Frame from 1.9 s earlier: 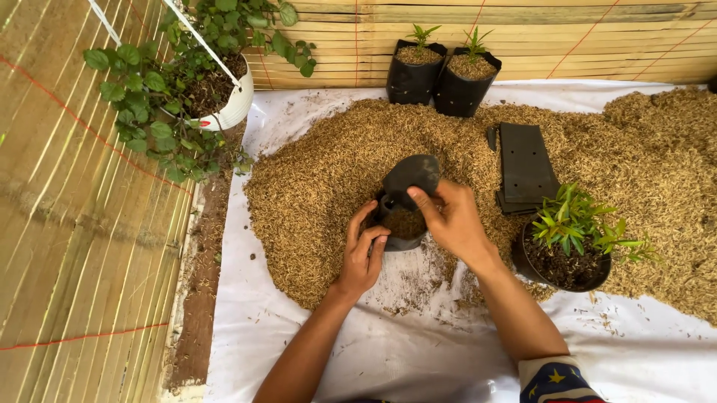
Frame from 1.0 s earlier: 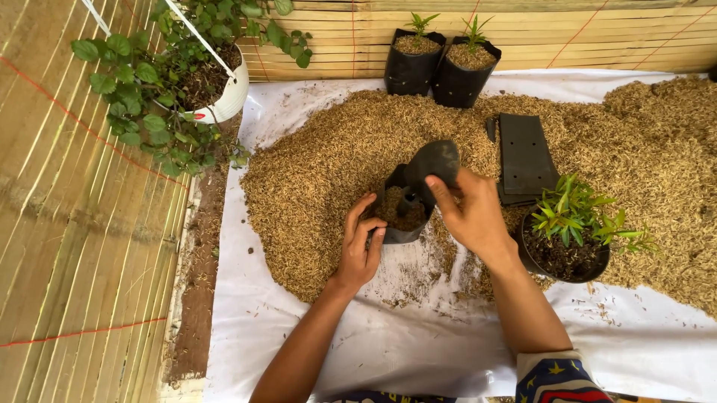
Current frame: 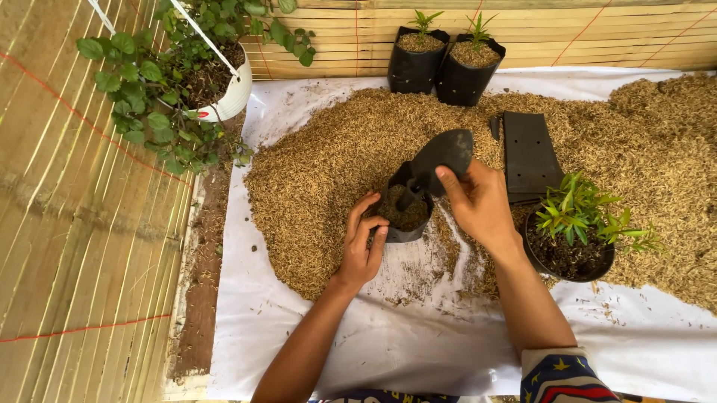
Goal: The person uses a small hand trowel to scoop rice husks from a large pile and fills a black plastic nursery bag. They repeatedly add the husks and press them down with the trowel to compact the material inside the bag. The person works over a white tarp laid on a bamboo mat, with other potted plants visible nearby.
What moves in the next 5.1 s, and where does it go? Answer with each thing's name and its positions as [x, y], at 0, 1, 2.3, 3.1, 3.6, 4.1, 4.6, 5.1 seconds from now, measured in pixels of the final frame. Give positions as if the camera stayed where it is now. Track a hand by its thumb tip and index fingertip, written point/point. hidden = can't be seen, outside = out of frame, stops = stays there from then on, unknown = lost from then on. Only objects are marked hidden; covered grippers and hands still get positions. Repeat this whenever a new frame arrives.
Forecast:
black hand trowel: [435, 163] [432, 163] [418, 182] [426, 162] [409, 175] [429, 166] [421, 173] [439, 166]
left hand: [385, 223]/[390, 221] [417, 244]/[375, 190] [391, 228]/[394, 225] [420, 249]/[380, 191] stops
right hand: [444, 170]/[435, 176] [435, 170]/[428, 172] [426, 188]/[418, 195] [428, 167]/[418, 167] [411, 180]/[402, 177] [433, 175]/[426, 175] [425, 177]/[419, 176] [441, 171]/[433, 173]

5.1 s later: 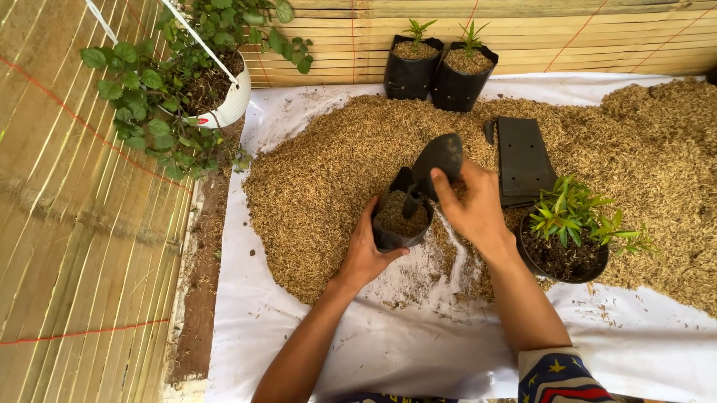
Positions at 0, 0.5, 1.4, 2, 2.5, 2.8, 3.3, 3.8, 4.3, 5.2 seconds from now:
black hand trowel: [434, 168] [453, 141] [453, 196] [412, 184] [432, 176] [428, 169] [435, 156] [435, 176] [440, 177] [420, 192]
open black nursery bag with husks: [401, 217] [408, 220] [400, 215] [400, 226] [397, 224] [396, 220] [400, 225] [403, 222] [403, 223] [397, 232]
left hand: [412, 250]/[377, 194] [414, 255]/[378, 192] [407, 253]/[364, 199] [414, 265]/[366, 203] [400, 261]/[360, 199] [410, 258]/[356, 190] [390, 237]/[392, 233] [391, 242]/[395, 239] [392, 242]/[391, 229] [390, 235]/[379, 209]
right hand: [435, 173]/[428, 175] [436, 165]/[433, 162] [478, 218]/[476, 199] [429, 201]/[417, 186] [465, 194]/[456, 171] [466, 189]/[461, 165] [405, 210]/[402, 188] [431, 187]/[426, 184] [437, 187]/[439, 186] [422, 201]/[421, 200]

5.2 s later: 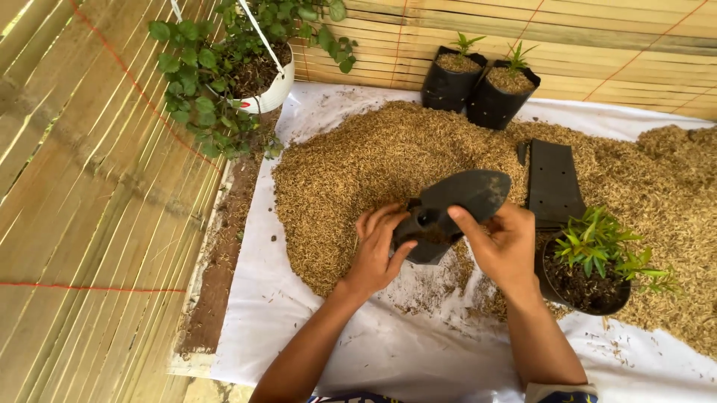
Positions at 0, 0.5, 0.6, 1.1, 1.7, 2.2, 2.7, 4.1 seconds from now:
black hand trowel: [457, 201] [525, 192] [502, 156] [462, 106] [452, 116] [425, 98] [417, 116] [394, 101]
left hand: [417, 239]/[410, 212] [429, 280]/[443, 255] [404, 268]/[416, 259] [336, 235]/[345, 240] [342, 245]/[353, 250] stops
right hand: [458, 211]/[458, 209] [472, 250]/[464, 232] [529, 208]/[523, 203] [494, 115]/[486, 90] [484, 133]/[472, 112] [454, 126]/[450, 94] [454, 123]/[435, 104] [431, 113]/[422, 105]

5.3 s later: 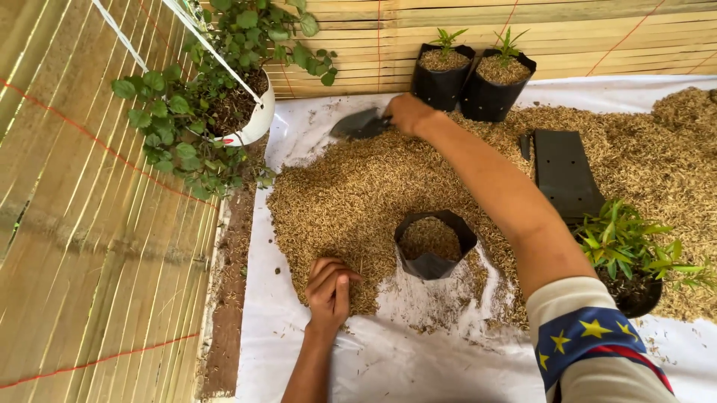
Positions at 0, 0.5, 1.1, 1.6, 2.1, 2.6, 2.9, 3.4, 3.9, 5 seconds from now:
black hand trowel: [363, 124] [362, 143] [525, 252] [519, 309] [514, 278] [482, 244] [512, 255] [477, 224] [475, 214] [442, 205]
open black nursery bag with husks: [432, 243] [432, 243] [432, 243] [432, 243] [434, 259] [432, 264] [428, 266] [435, 257] [443, 257] [435, 258]
left hand: [347, 272]/[362, 279] [342, 274]/[361, 277] [376, 280]/[379, 267] [430, 285]/[421, 256] [435, 299]/[432, 294] [444, 310]/[391, 235] [426, 305]/[386, 239] [438, 300]/[394, 243] [420, 236]/[427, 223] [413, 178]/[411, 167]
right hand: [394, 123]/[382, 119] [401, 137]/[390, 142] [574, 276]/[576, 272] [553, 344]/[546, 336] [546, 311]/[542, 292] [515, 278]/[508, 258] [535, 293]/[539, 269] [501, 253]/[503, 233] [507, 239]/[503, 216] [470, 250]/[463, 224]

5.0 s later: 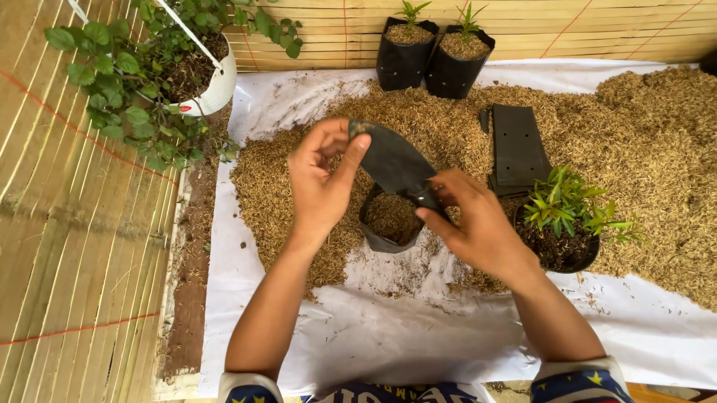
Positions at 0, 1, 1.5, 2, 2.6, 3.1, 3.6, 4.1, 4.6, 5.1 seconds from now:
black hand trowel: [397, 166] [406, 193] [420, 188] [400, 209] [420, 183] [406, 198] [416, 186] [419, 187] [401, 188] [412, 201]
left hand: [368, 138]/[366, 127] [406, 273]/[368, 196] [413, 262]/[367, 196] [379, 243]/[367, 214] [372, 231]/[379, 229] [371, 232]/[377, 234] [372, 233]/[380, 235] [370, 234]/[377, 235] [370, 234]/[378, 238] [410, 260]/[364, 198]
right hand: [424, 210]/[418, 186] [408, 197]/[402, 192] [424, 191]/[416, 184] [404, 205]/[399, 204] [425, 182]/[419, 179] [408, 201]/[405, 193] [424, 187]/[419, 181] [422, 190]/[420, 186] [405, 191]/[399, 188] [417, 200]/[411, 196]

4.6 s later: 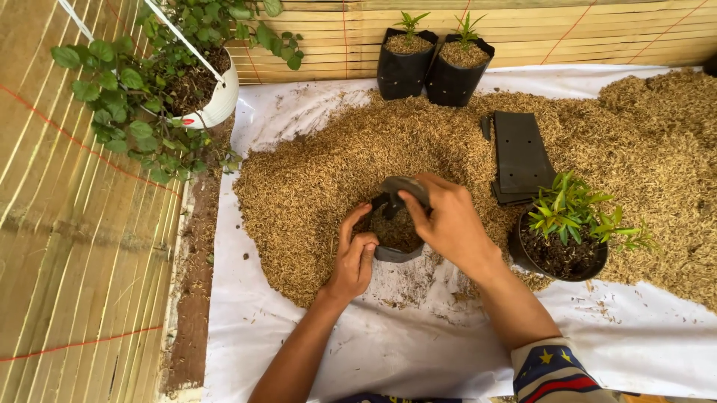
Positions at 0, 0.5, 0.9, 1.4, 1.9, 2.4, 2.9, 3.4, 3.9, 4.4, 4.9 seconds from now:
black hand trowel: [401, 193] [412, 205] [386, 214] [410, 187] [407, 194] [413, 185] [405, 190] [406, 194] [407, 194] [407, 204] [407, 198]
left hand: [372, 238]/[379, 243] [411, 265]/[365, 202] [413, 264]/[368, 200] [409, 265]/[369, 202] stops
right hand: [405, 196]/[399, 192] [417, 205]/[412, 200] [391, 215]/[386, 207] [414, 189]/[408, 184] [413, 195]/[409, 195] [418, 184]/[413, 182] [410, 191]/[404, 188] [412, 195]/[405, 194] [409, 193]/[412, 187] [409, 203]/[404, 195] [411, 197]/[404, 191]

